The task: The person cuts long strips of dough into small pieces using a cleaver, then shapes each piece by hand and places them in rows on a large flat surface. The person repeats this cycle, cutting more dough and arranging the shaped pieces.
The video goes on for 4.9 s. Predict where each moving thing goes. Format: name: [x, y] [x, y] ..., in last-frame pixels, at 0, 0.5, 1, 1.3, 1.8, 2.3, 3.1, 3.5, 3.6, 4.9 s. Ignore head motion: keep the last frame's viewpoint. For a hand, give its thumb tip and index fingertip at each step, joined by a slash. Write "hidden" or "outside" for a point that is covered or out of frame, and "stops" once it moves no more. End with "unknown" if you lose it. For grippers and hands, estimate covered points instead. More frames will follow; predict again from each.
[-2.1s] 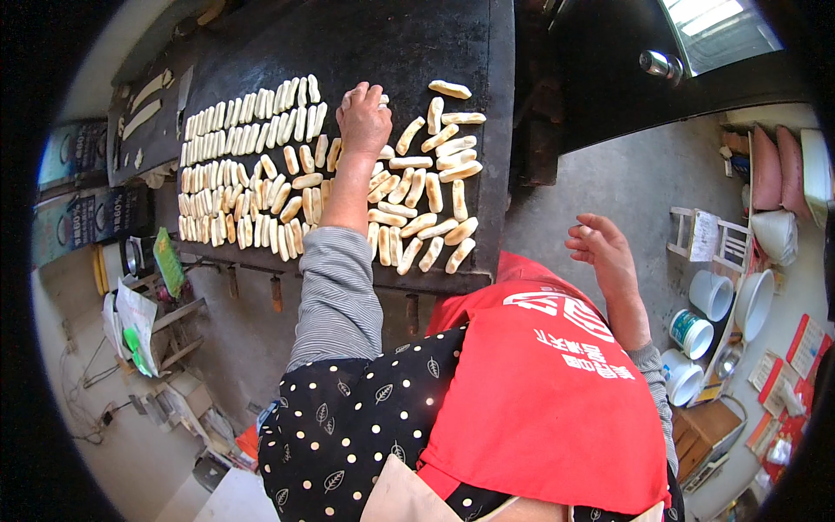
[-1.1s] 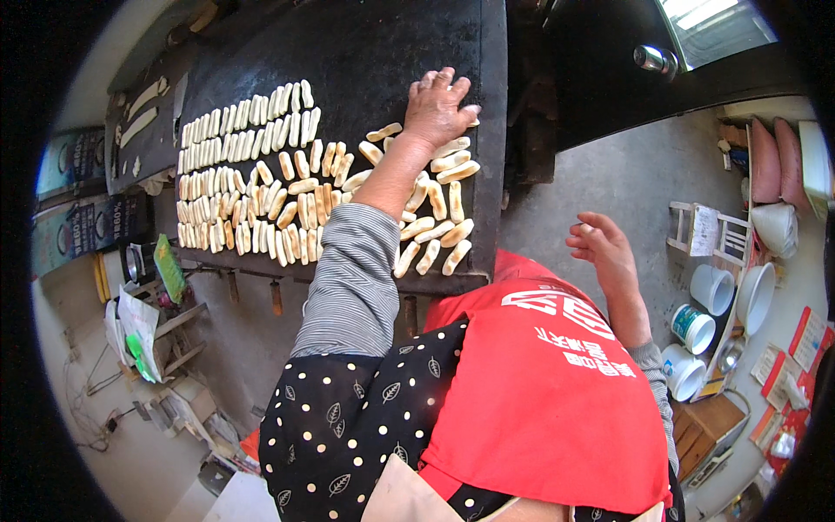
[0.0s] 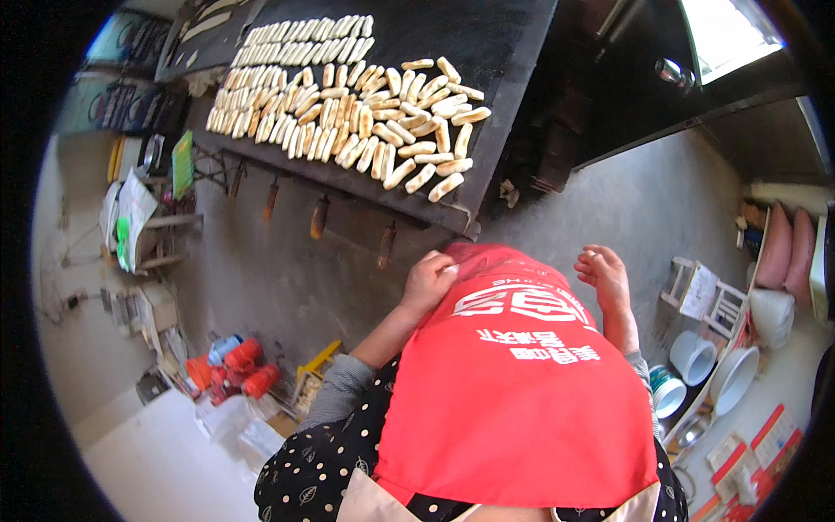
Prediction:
left hand: [455, 270]/[453, 266] [409, 345]/[410, 349] [387, 337]/[389, 337] [408, 375]/[413, 374] [454, 373]/[458, 373] [458, 370]/[463, 370] [460, 365]/[466, 366] [466, 354]/[467, 355] [464, 351]/[467, 352] [459, 365]/[465, 364]
right hand: [592, 252]/[586, 248] [560, 235]/[555, 232] [541, 160]/[539, 152] [503, 104]/[496, 97] [473, 99]/[462, 91] [467, 96]/[458, 88] [462, 86]/[460, 83] [467, 99]/[456, 93] [470, 98]/[460, 91] [464, 105]/[465, 103]

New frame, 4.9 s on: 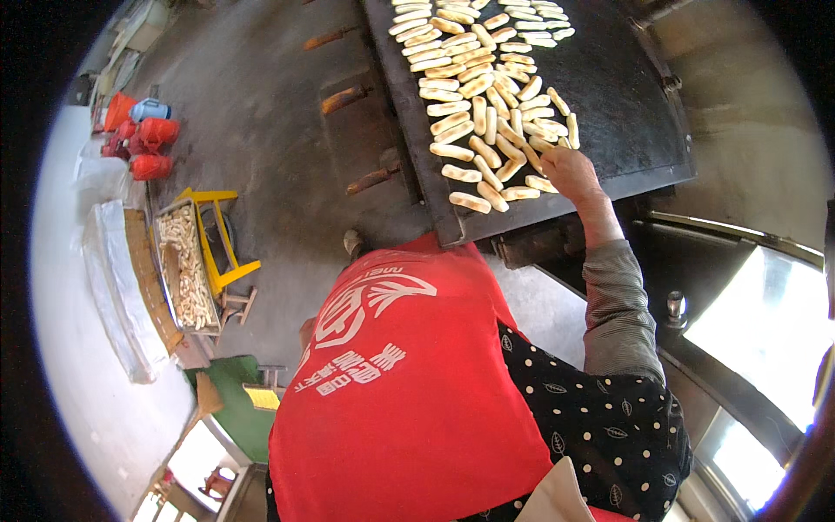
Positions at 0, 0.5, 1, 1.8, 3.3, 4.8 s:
left hand: [317, 316]/[322, 319] [312, 314]/[316, 317] [308, 313]/[312, 316] [312, 317]/[315, 320] [226, 254]/[230, 258] [217, 23]/[215, 29]
right hand: [546, 162]/[546, 160] [522, 145]/[525, 130] [579, 136]/[582, 134] [565, 110]/[565, 108] [295, 211]/[311, 202] outside

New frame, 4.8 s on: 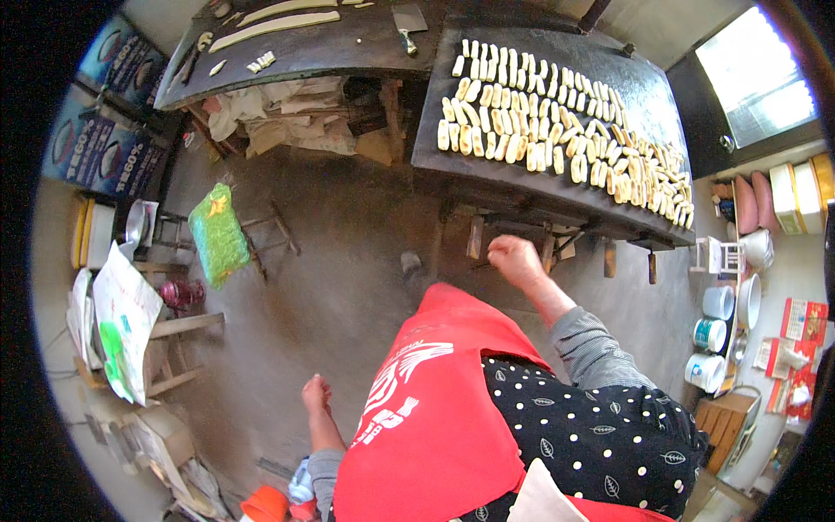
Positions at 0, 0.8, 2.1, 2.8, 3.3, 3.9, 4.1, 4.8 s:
bunch of raw dough pieces: [261, 61] [261, 61] [261, 61] [261, 61] [267, 60] [293, 60] [295, 59] [321, 58]
left hand: [318, 375]/[323, 379] [292, 288]/[290, 291] [284, 253]/[287, 258] [273, 136]/[267, 142] [273, 68]/[259, 69] [294, 73]/[293, 59] [295, 73]/[295, 62] [317, 63]/[316, 62]
right hand: [492, 254]/[492, 249] [529, 134]/[533, 130] [545, 132]/[547, 133] [400, 125]/[405, 114] [348, 103]/[359, 100] [359, 82]/[368, 81] [366, 78]/[376, 77] [338, 68]/[351, 70]

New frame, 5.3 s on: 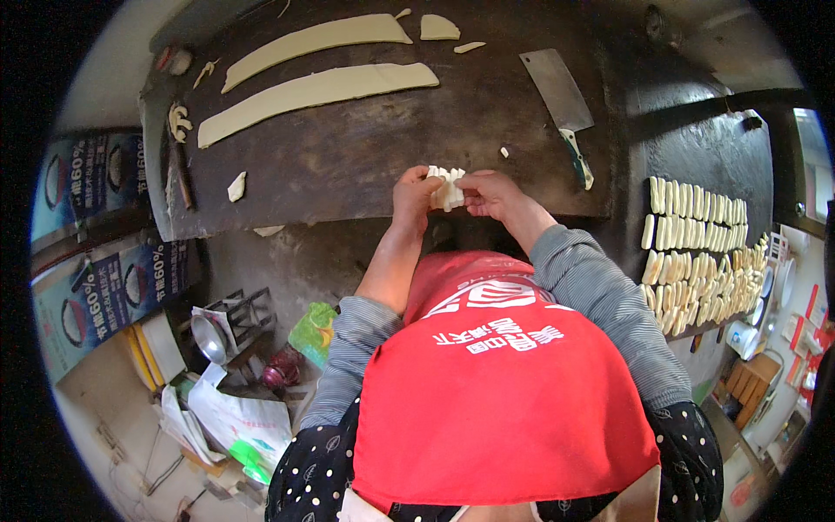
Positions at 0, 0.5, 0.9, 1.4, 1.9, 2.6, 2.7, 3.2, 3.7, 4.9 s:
bunch of raw dough pieces: [445, 188] [520, 188] [643, 201] [704, 238] [705, 247] [728, 239] [727, 237] [717, 235] [724, 232] [722, 231]
raw dough piece: hidden hidden [670, 215] [754, 249] [746, 230] [760, 241] stops
raw dough piece: hidden hidden hidden hidden hidden hidden [744, 247] [751, 205] [763, 221] [755, 210]
left hand: [440, 178]/[437, 169] [521, 201]/[524, 180] [624, 202]/[625, 190] [681, 234]/[676, 226] [682, 246]/[677, 236] [703, 242]/[702, 231] [708, 235]/[709, 225] [695, 233]/[696, 222] [703, 231]/[704, 222] [703, 226]/[702, 220]
right hand: [455, 181]/[460, 185] [525, 192]/[522, 188] [658, 212]/[653, 212] [749, 246]/[748, 244] [743, 234]/[743, 231] [716, 245]/[712, 238] [724, 242]/[721, 237] [743, 203]/[744, 203] [726, 220]/[723, 212] [749, 209]/[751, 208]

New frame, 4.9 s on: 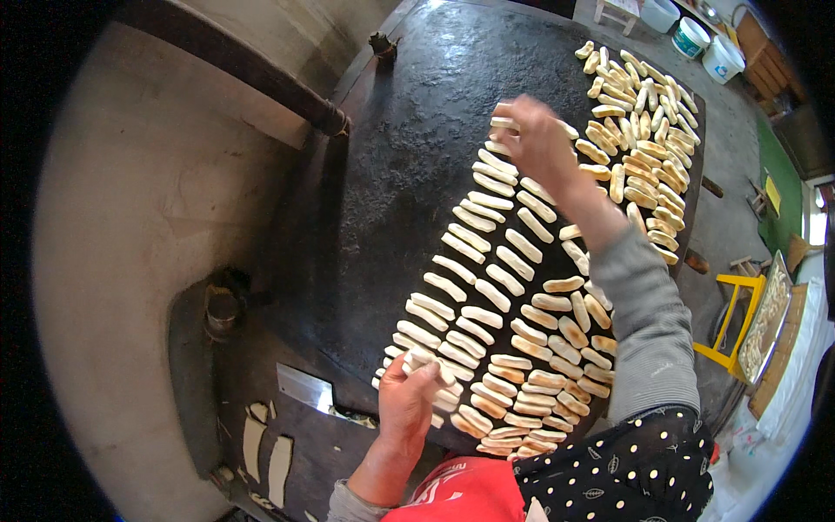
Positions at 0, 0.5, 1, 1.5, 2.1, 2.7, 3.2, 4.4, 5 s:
bunch of raw dough pieces: [428, 369] [430, 364] [437, 375] [443, 361] [415, 372] [437, 376] [445, 347] hidden hidden
raw dough piece: hidden [477, 197] [514, 97] [522, 104] [522, 104] [522, 104] [522, 104] hidden hidden
raw dough piece: hidden hidden hidden hidden [543, 232] [554, 106] [570, 110] hidden hidden
left hand: [432, 364]/[432, 350] [429, 352]/[437, 338] [431, 362]/[439, 349] [450, 376]/[437, 329] [404, 366]/[403, 343] [428, 368]/[432, 352] [435, 343]/[453, 317] [381, 455]/[394, 454] [312, 497]/[313, 494]
right hand: [494, 141]/[495, 129] [497, 201]/[500, 201] [520, 97]/[523, 95] [445, 365]/[445, 352] [541, 204]/[531, 212] [552, 102]/[554, 94] [451, 354]/[458, 340] [473, 340]/[468, 318] [314, 420]/[316, 405]

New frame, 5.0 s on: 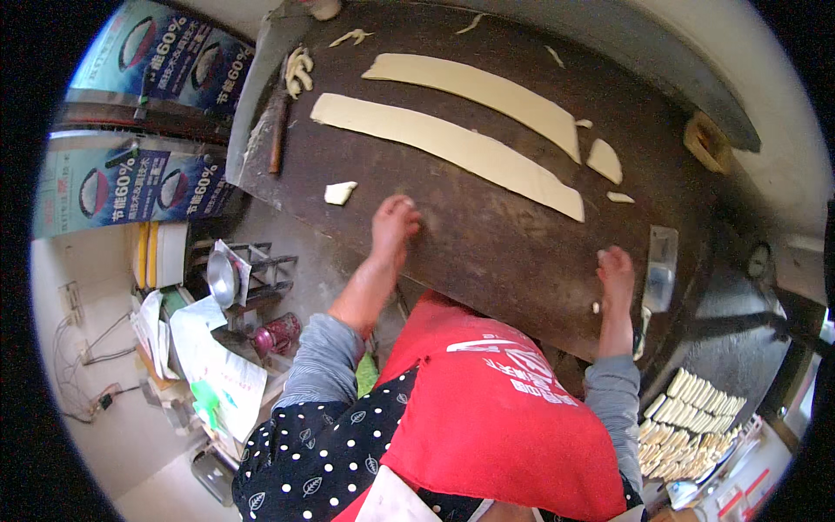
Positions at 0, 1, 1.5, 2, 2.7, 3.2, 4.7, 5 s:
metal cleaver: [660, 274] [660, 274] [660, 274] [660, 274] [660, 260] [663, 251] [575, 258] [582, 260]
long dough strip: [450, 142] [441, 142] [445, 141] [473, 223] [485, 234] stops
left hand: [408, 202]/[408, 199] [322, 102]/[320, 109] [334, 85]/[327, 80] [278, 138]/[278, 124] [423, 239]/[414, 220] [445, 232]/[424, 215] [455, 227]/[431, 213] [455, 229]/[430, 214]
right hand: [602, 253]/[609, 248] [579, 206]/[585, 207] [568, 184]/[580, 175] [651, 289]/[659, 276] [646, 309]/[666, 294] [639, 310]/[643, 304] [610, 285]/[616, 279] [612, 281]/[614, 274]

